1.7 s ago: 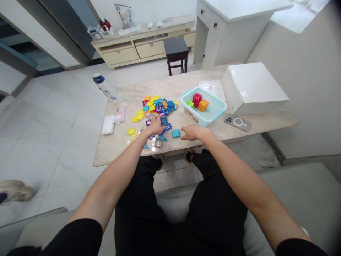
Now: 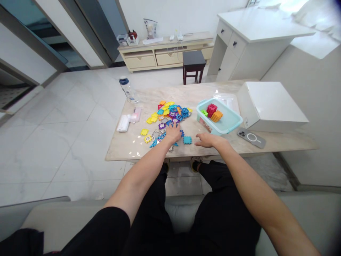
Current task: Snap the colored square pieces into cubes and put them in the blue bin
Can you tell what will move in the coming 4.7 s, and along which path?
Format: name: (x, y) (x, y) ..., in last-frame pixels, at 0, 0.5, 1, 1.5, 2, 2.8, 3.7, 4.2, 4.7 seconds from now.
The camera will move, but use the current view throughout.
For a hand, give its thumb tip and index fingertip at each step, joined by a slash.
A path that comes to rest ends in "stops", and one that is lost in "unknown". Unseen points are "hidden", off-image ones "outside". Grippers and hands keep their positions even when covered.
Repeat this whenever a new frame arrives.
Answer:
teal square piece: (188, 140) (188, 140) (187, 140) (187, 139) (189, 124) (188, 121) (195, 133) (195, 130) (195, 130)
left hand: (182, 132)/(180, 124) (171, 133)/(171, 128) (168, 132)/(164, 131) (161, 126)/(158, 126) (168, 119)/(167, 118) (186, 116)/(191, 122) (169, 127)/(169, 127) (168, 131)/(168, 130) (163, 129)/(163, 129)
right hand: (195, 144)/(195, 138) (194, 144)/(194, 138) (190, 143)/(187, 135) (188, 143)/(186, 138) (188, 130)/(187, 121) (186, 128)/(186, 114) (196, 137)/(194, 132) (194, 134)/(196, 130) (206, 121)/(207, 118)

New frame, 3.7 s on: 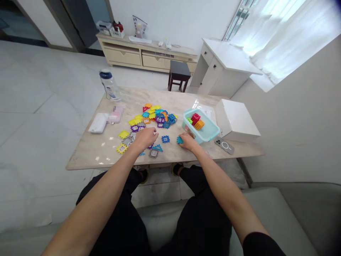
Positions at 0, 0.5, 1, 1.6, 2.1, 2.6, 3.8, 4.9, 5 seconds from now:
light blue plastic bin: (200, 127) (200, 127) (201, 125) (201, 120) stops
left hand: (156, 133)/(155, 133) (155, 136)/(154, 135) (150, 134)/(149, 134) (151, 135)/(150, 134) (152, 136)/(150, 135) (156, 134)/(154, 133) (143, 130)/(146, 128) (140, 131)/(139, 133) (141, 131)/(140, 132)
right hand: (180, 143)/(179, 139) (179, 141)/(181, 137) (191, 129)/(193, 126) (203, 129)/(201, 125) (204, 127)/(199, 125) (180, 143)/(179, 136) (160, 151)/(159, 145) (151, 128)/(153, 119) (150, 133)/(149, 124)

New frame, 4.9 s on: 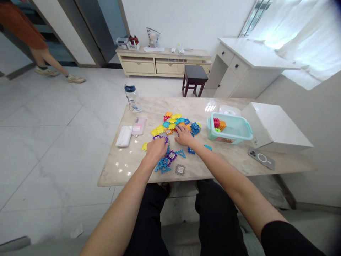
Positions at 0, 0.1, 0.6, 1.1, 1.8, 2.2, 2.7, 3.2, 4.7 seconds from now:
orange square piece stack: hidden hidden hidden (184, 128) (177, 129) (168, 142) (184, 128) (182, 129) (213, 143)
left hand: (166, 143)/(164, 145) (168, 144)/(166, 144) (164, 147)/(162, 148) (168, 147)/(165, 146) (164, 148)/(163, 145) (167, 144)/(165, 137) (166, 145)/(166, 142) (167, 144)/(168, 143) (204, 136)/(205, 140)
right hand: (175, 138)/(175, 128) (174, 144)/(172, 134) (192, 132)/(194, 125) (183, 141)/(183, 140) (177, 134)/(177, 136) (164, 144)/(166, 146) (185, 130)/(188, 125) (182, 131)/(186, 127) (210, 149)/(211, 139)

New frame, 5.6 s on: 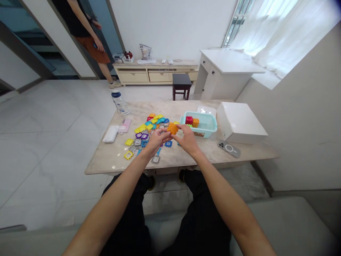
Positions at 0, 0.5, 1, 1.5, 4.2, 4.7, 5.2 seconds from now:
orange square piece stack: (173, 129) (172, 129) (173, 131) (174, 132) (173, 148) (172, 152) (173, 154)
right hand: (172, 134)/(174, 126) (173, 135)/(172, 125) (172, 135)/(172, 126) (169, 137)/(171, 126) (171, 153)/(172, 147) (173, 157)/(173, 151) unknown

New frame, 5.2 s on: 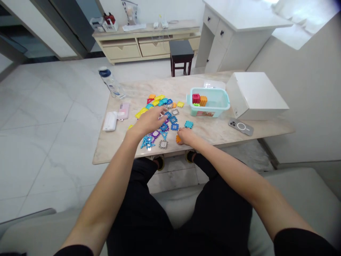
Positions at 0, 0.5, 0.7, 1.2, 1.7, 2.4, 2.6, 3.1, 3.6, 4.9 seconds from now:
orange square piece: (174, 105) (174, 105) (174, 105) (174, 105) (174, 105) (174, 105) (174, 105) (174, 105) (171, 106) (167, 129)
left hand: (167, 118)/(168, 114) (173, 122)/(173, 119) (172, 118)/(172, 117) (170, 120)/(170, 119) (165, 120)/(166, 119) (163, 120)/(165, 117) (163, 119)/(164, 117) (157, 118)/(158, 119) (151, 122)/(151, 123) (173, 126)/(170, 128)

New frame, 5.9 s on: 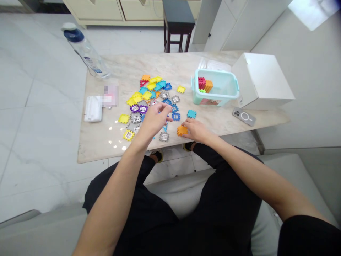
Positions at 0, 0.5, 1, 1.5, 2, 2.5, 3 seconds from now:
orange square piece stack: (182, 131) (182, 131) (182, 131) (182, 132) (182, 131) (181, 110) (178, 117)
left hand: (171, 107)/(172, 111) (167, 108)/(166, 103) (166, 110)/(167, 108) (166, 110)/(167, 109) (164, 111)/(164, 111) (179, 125)/(177, 100) (184, 124)/(185, 109)
right hand: (183, 135)/(182, 127) (182, 136)/(182, 128) (183, 135)/(184, 129) (182, 137)/(184, 128) (183, 137)/(185, 130) (179, 112)/(179, 118) (179, 116)/(176, 124)

